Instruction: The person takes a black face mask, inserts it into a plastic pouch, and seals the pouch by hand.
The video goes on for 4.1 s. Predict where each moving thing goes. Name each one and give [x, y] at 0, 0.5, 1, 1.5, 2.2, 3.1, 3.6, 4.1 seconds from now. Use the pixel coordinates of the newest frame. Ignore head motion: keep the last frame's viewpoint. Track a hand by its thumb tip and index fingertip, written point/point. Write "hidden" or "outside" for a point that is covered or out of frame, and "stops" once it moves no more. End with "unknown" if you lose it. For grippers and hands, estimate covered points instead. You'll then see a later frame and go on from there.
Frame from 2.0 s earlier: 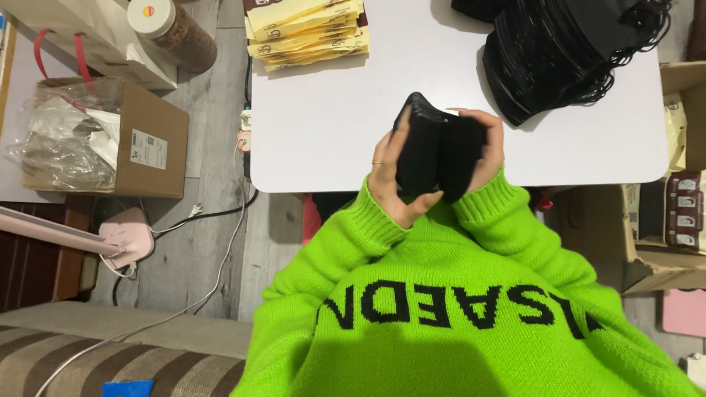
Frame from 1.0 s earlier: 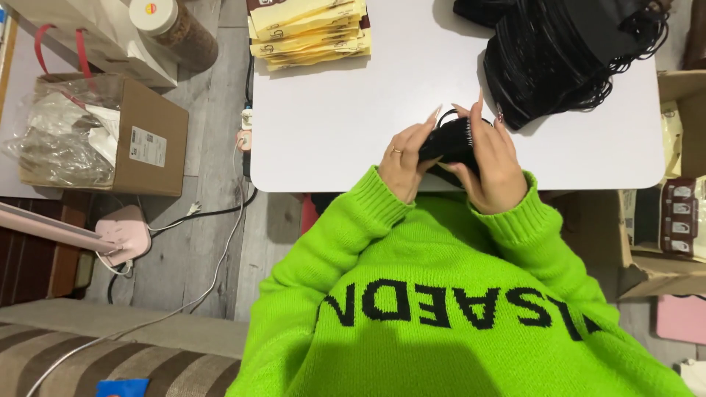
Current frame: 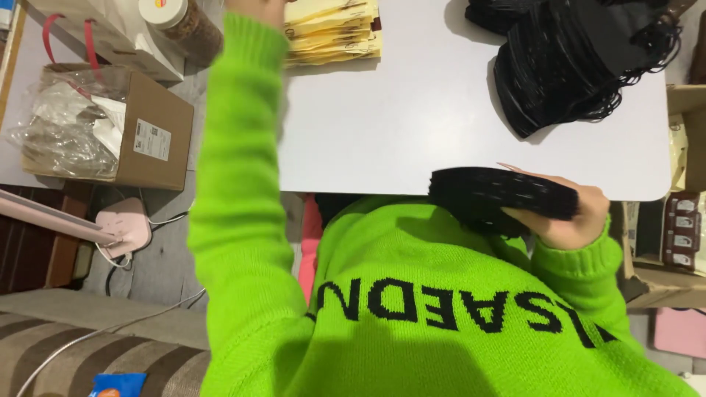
stack of black face masks: [499, 198] [494, 208] [515, 196] [468, 204] [478, 180] [499, 176] [508, 181] [487, 190]
yellow and brown plastic pouch: [325, 9] [320, 16] [340, 21] [457, 76] [445, 82] [449, 84] [462, 98] [435, 123]
left hand: outside [309, 28]/[319, 2] [314, 51]/[342, 29] [445, 143]/[461, 105] [411, 156]/[418, 118] [437, 168]/[454, 139] [455, 204]/[427, 167] [450, 183]/[425, 139]
right hand: [501, 202]/[515, 171] [502, 205]/[509, 192] [532, 193]/[530, 172] [488, 206]/[500, 155] [494, 171]/[506, 156] [517, 157]/[523, 153] [526, 159]/[534, 152] [493, 177]/[504, 165]

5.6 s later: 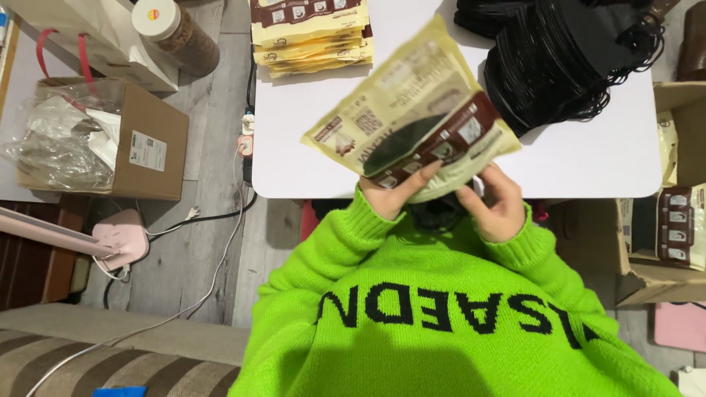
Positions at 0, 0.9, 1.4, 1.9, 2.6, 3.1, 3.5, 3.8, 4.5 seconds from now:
stack of black face masks: [430, 160] [445, 159] [471, 186] [449, 202] [447, 205] [441, 204] [425, 182] [443, 182] [468, 146]
yellow and brown plastic pouch: [414, 119] [445, 144] [489, 183] [469, 211] [468, 206] [465, 205] [452, 168] [466, 154] [446, 152]
left hand: [430, 170]/[422, 137] [471, 211]/[451, 145] [412, 205]/[427, 160] [458, 234]/[464, 197] [438, 214]/[442, 197] [434, 213]/[443, 182] [418, 188]/[417, 156] [426, 189]/[429, 154] [504, 196]/[511, 171]
right hand: [455, 185]/[458, 167] [472, 196]/[479, 185] [533, 189]/[527, 175] [522, 197]/[502, 183] [500, 228]/[490, 200] [519, 227]/[511, 203] [539, 204]/[538, 171] [567, 164]/[554, 146] [524, 172]/[526, 156]

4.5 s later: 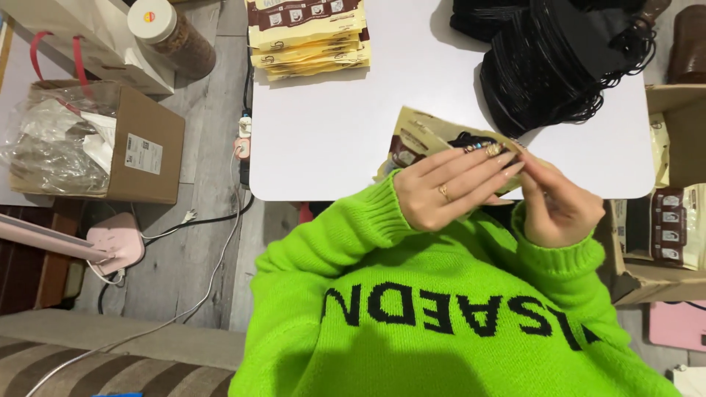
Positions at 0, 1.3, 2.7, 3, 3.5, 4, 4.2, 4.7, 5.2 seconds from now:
stack of black face masks: [469, 146] [453, 207] hidden hidden hidden hidden hidden hidden hidden
yellow and brown plastic pouch: [447, 152] [459, 182] [464, 207] [461, 207] stops
left hand: [506, 195]/[513, 170] [449, 167]/[433, 91] [448, 190]/[455, 183] [437, 193]/[450, 186] [435, 197]/[449, 190] [438, 202]/[449, 195] [439, 204]/[445, 184] [421, 195]/[430, 184] [421, 192]/[434, 184]
right hand: [525, 172]/[526, 155] [523, 152]/[547, 119] [496, 195]/[486, 189] [498, 200]/[489, 193] [496, 201]/[490, 194] [494, 207]/[491, 197] [497, 206]/[496, 189] [510, 201]/[509, 185] [508, 202]/[503, 192]

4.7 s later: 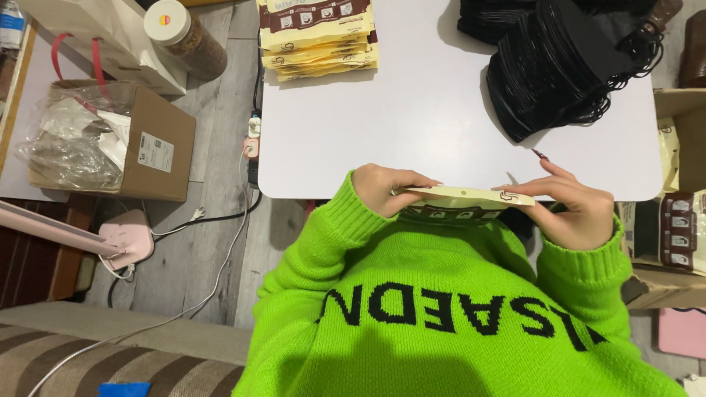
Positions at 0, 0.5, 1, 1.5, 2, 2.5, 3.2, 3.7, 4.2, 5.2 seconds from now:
left hand: [425, 194]/[435, 183] [425, 191]/[438, 183] [448, 194]/[462, 187] [448, 214]/[467, 193] [453, 202]/[463, 189] [432, 192]/[442, 184] [418, 197]/[425, 180] [413, 192]/[425, 181] [413, 191]/[424, 181] [440, 200]/[455, 191]
right hand: [514, 200]/[513, 184] [513, 202]/[507, 192] [503, 190]/[482, 195] [512, 194]/[484, 197] [512, 199]/[483, 194] [508, 199]/[493, 192] [522, 194]/[510, 191] [519, 192]/[512, 185] [516, 192]/[511, 185] [501, 200]/[493, 190]

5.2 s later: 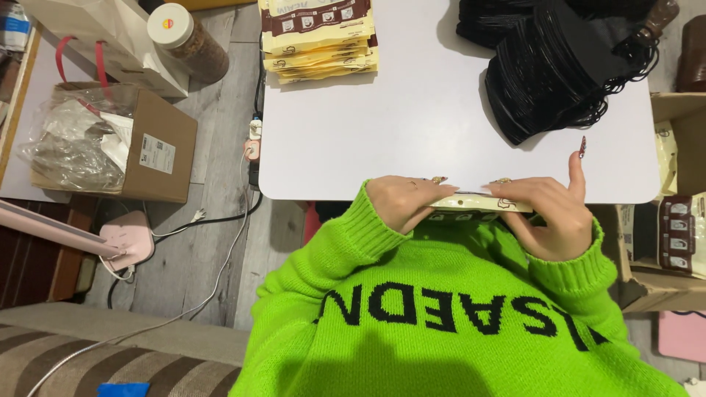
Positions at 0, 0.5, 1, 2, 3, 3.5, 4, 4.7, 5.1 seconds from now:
yellow and brown plastic pouch: [463, 206] [464, 211] [465, 213] [478, 212] hidden hidden [679, 197] [661, 237] [661, 237]
left hand: [441, 201]/[455, 192] [448, 205]/[460, 196] [447, 208]/[459, 196] [419, 203]/[436, 194] [433, 155]/[424, 126] [431, 154]/[421, 129] [429, 157]/[423, 130] [433, 162]/[427, 133] [432, 162]/[428, 133]
right hand: [501, 201]/[493, 191] [507, 198]/[488, 199] [495, 210]/[484, 200] [543, 212]/[526, 204] unknown

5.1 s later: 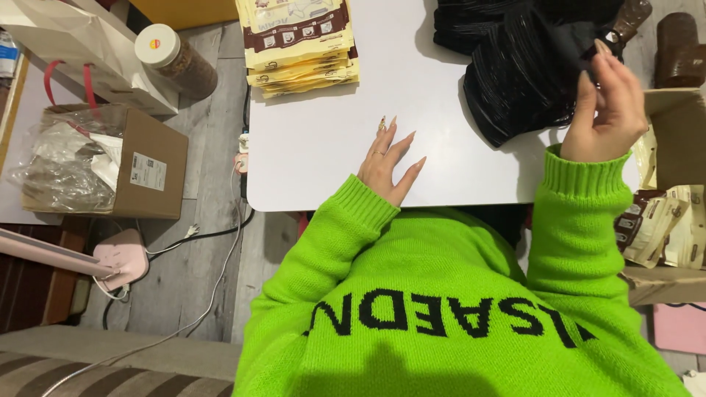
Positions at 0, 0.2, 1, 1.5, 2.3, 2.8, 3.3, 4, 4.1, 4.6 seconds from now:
black face mask with ear loops: [563, 46] [562, 52] [424, 139] stops
left hand: [420, 164]/[413, 136] [421, 164]/[414, 136] [399, 146]/[403, 134] stops
right hand: [588, 74]/[597, 53] [599, 76]/[600, 69] [410, 195]/[410, 180] [430, 180]/[429, 172] [445, 169]/[442, 167] stops

